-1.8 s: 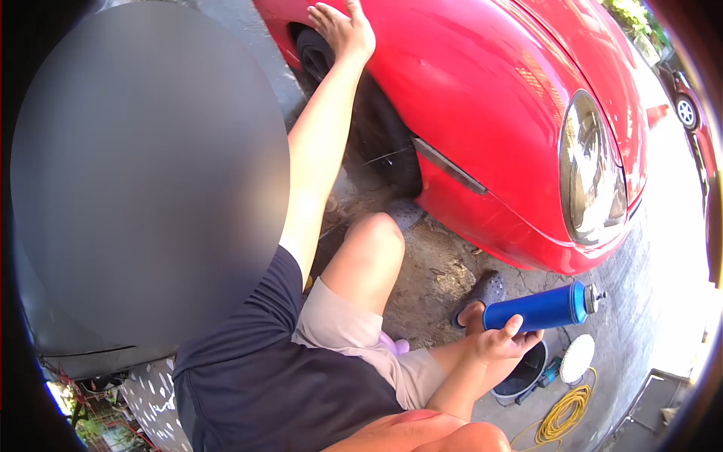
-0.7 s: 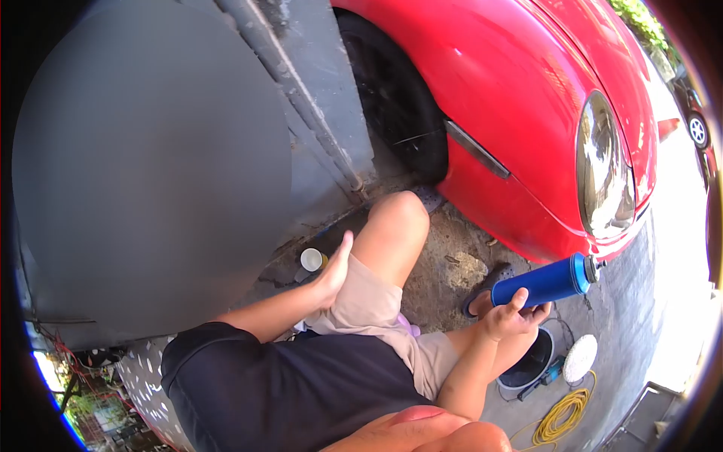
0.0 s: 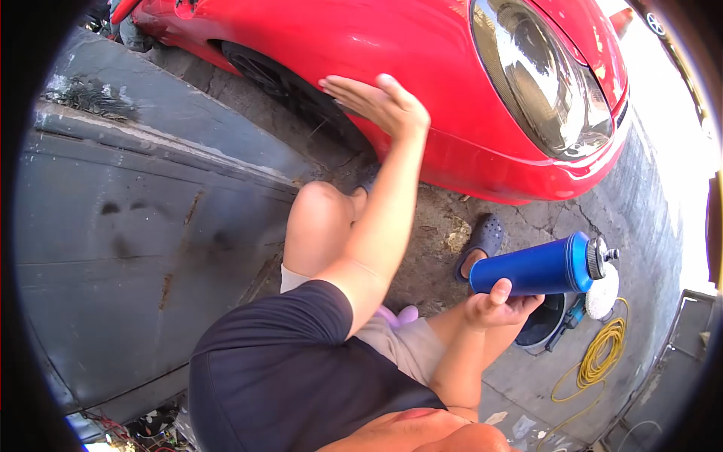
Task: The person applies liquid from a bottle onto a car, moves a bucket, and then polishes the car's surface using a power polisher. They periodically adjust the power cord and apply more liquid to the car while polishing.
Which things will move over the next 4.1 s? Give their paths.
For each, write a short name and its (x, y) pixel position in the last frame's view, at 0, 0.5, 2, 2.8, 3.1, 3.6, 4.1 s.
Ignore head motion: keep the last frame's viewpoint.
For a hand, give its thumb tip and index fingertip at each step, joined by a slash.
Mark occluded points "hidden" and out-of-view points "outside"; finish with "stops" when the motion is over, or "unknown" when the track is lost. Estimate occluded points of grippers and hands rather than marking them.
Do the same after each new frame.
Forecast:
blue squeeze bottle: (538, 268) (528, 271) (508, 250) (483, 99) outside outside outside
left hand: (381, 72)/(325, 78) (437, 141)/(439, 114) (517, 75)/outside (278, 259)/(293, 254) (301, 249)/(272, 212) (294, 245)/(267, 210) unknown
right hand: (505, 283)/(537, 267) (495, 290)/(535, 277) (465, 269)/(519, 255) (515, 144)/(517, 89) outside outside outside

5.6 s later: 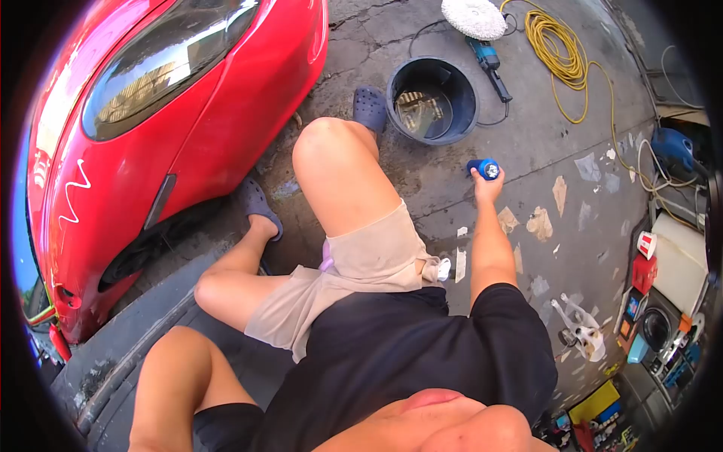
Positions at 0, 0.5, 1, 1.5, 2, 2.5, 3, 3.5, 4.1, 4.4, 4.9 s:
dark plastic bucket: (432, 102) (432, 102) (470, 91) (553, 140) (548, 152) stops
teal corded polisher with white pad: (481, 47) (481, 47) (481, 47) (481, 47) (482, 46) (470, 41) (432, 90) (125, 254) outside outside (146, 367)
right hand: (470, 167)/(495, 164) (497, 154)/(518, 148) (498, 123)/(510, 121) (548, 164)/(550, 167) (489, 88)/(510, 82) (452, 80)/(452, 84) (420, 196)/(424, 181) (349, 307)/(329, 259) (235, 306)/(244, 292) (234, 372)/(236, 364) (432, 200)/(443, 197)

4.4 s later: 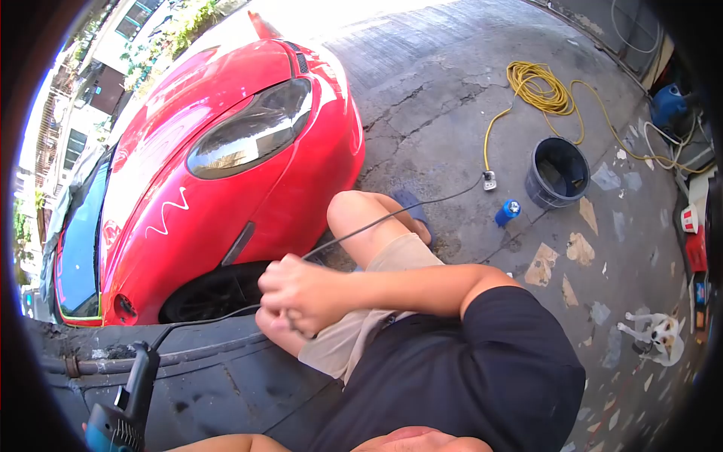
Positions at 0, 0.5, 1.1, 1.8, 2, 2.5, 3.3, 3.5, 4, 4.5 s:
teal corded polisher with white pad: (119, 420) (195, 332) (314, 224) (284, 246) (288, 261) (264, 282) (254, 284) (272, 286) (265, 261) (215, 222)
left hand: (100, 415)/(73, 383) (174, 362)/(154, 316) (303, 255)/(315, 207) (260, 268)/(277, 227) (261, 280)/(279, 243) (244, 303)/(267, 259) (238, 303)/(240, 271) (240, 327)/(248, 274) (233, 268)/(239, 249) (182, 218)/(189, 210)
right hand: (281, 323)/(285, 313) (435, 195)/(444, 193) (243, 141)/(226, 62) (283, 259)/(241, 222) (211, 228)/(193, 182) (161, 272)/(149, 243) (309, 322)/(287, 265) (320, 318)/(302, 266) (305, 308)/(293, 255) (223, 265)/(234, 255)

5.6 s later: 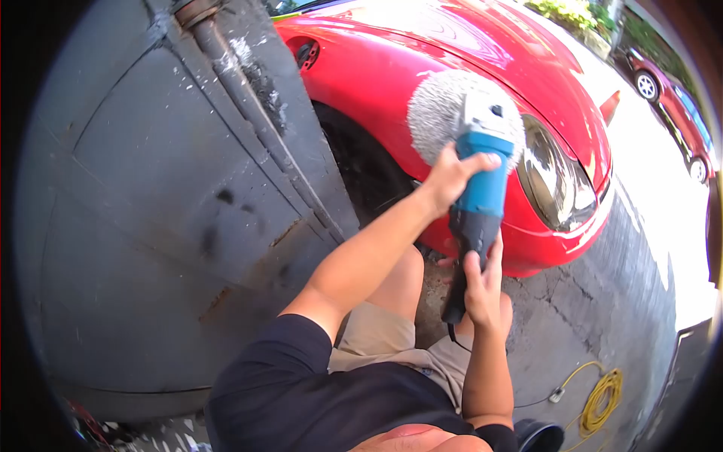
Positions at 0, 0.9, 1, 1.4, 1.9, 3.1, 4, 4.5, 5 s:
teal corded polisher with white pad: (480, 175) (372, 71) (375, 77) (359, 104) (498, 198) (504, 227) (492, 178) (522, 153) (530, 137)
yellow extension cord: (601, 401) (601, 401) (601, 401) (601, 401) (605, 397) (613, 390) (607, 396) stops
left hand: (495, 157)/(494, 152) (363, 26)/(389, 12) (363, 39)/(398, 22) (338, 78)/(378, 30) (573, 181)/(523, 99) (543, 265)/(507, 145) (508, 163)/(496, 153) (529, 145)/(520, 137) (537, 125)/(526, 121)
right hand: (461, 253)/(493, 223) (589, 341)/(555, 326) (598, 322)/(564, 310) (525, 348)/(528, 353) (541, 385)/(549, 382) (534, 380)/(536, 378) (464, 253)/(451, 263) (500, 218)/(476, 236) (520, 192)/(485, 213)

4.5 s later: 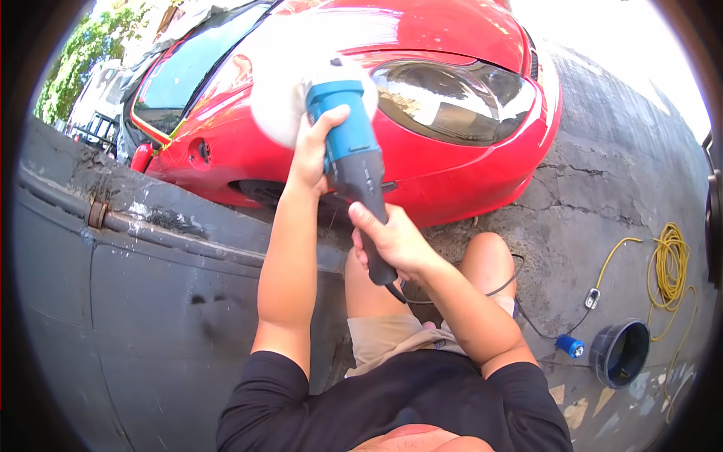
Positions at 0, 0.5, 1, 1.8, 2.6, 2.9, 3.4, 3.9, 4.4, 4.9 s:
teal corded polisher with white pad: (342, 124) (342, 104) (305, 123) (331, 139) (338, 187) (361, 194) (363, 201) (370, 192) (364, 188) (337, 191)
left hand: (344, 112)/(349, 105) (343, 85)/(349, 84) (302, 105)/(315, 106) (333, 128)/(337, 117) (348, 188)/(338, 164) (374, 195)/(356, 167) (375, 202)/(357, 174) (383, 190)/(360, 162) (376, 190)/(356, 163) (345, 196)/(333, 170)
right hand: (351, 202)/(357, 226) (351, 166)/(350, 201) (316, 185)/(320, 217) (339, 215)/(341, 236) (352, 276)/(362, 274) (361, 285)/(373, 284) (364, 293)/(375, 291) (366, 284)/(377, 282) (364, 282)/(376, 282) (348, 284)/(357, 270)

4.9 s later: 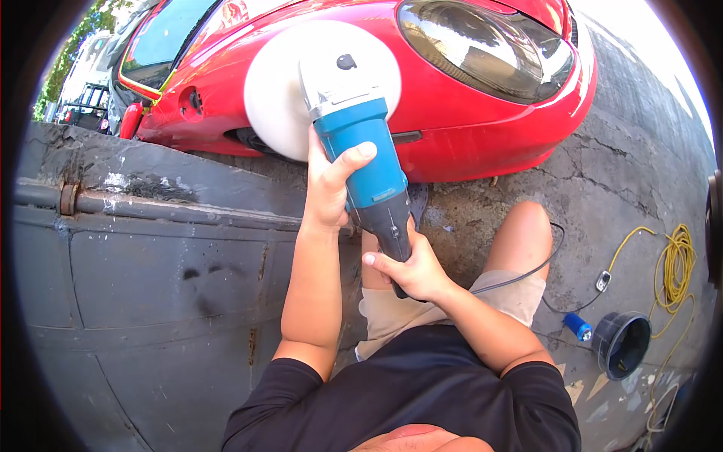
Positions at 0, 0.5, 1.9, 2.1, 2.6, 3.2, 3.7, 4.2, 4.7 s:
teal corded polisher with white pad: (357, 141) (370, 156) (438, 190) (395, 182) (423, 184) (443, 191) (448, 197) (405, 179) (435, 197)
left hand: (373, 148)/(352, 114) (391, 158)/(369, 122) (468, 213)/(435, 169) (420, 190)/(392, 157) (458, 195)/(423, 154) (476, 204)/(439, 163) (476, 216)/(446, 175) (433, 196)/(410, 157) (462, 217)/(434, 178)
right hand: (366, 256)/(377, 237) (375, 265)/(389, 257) (417, 295)/(428, 291) (399, 283)/(411, 274) (406, 280)/(416, 267) (420, 279)/(438, 251) (432, 256)/(460, 223) (403, 247)/(431, 209) (423, 257)/(449, 219)

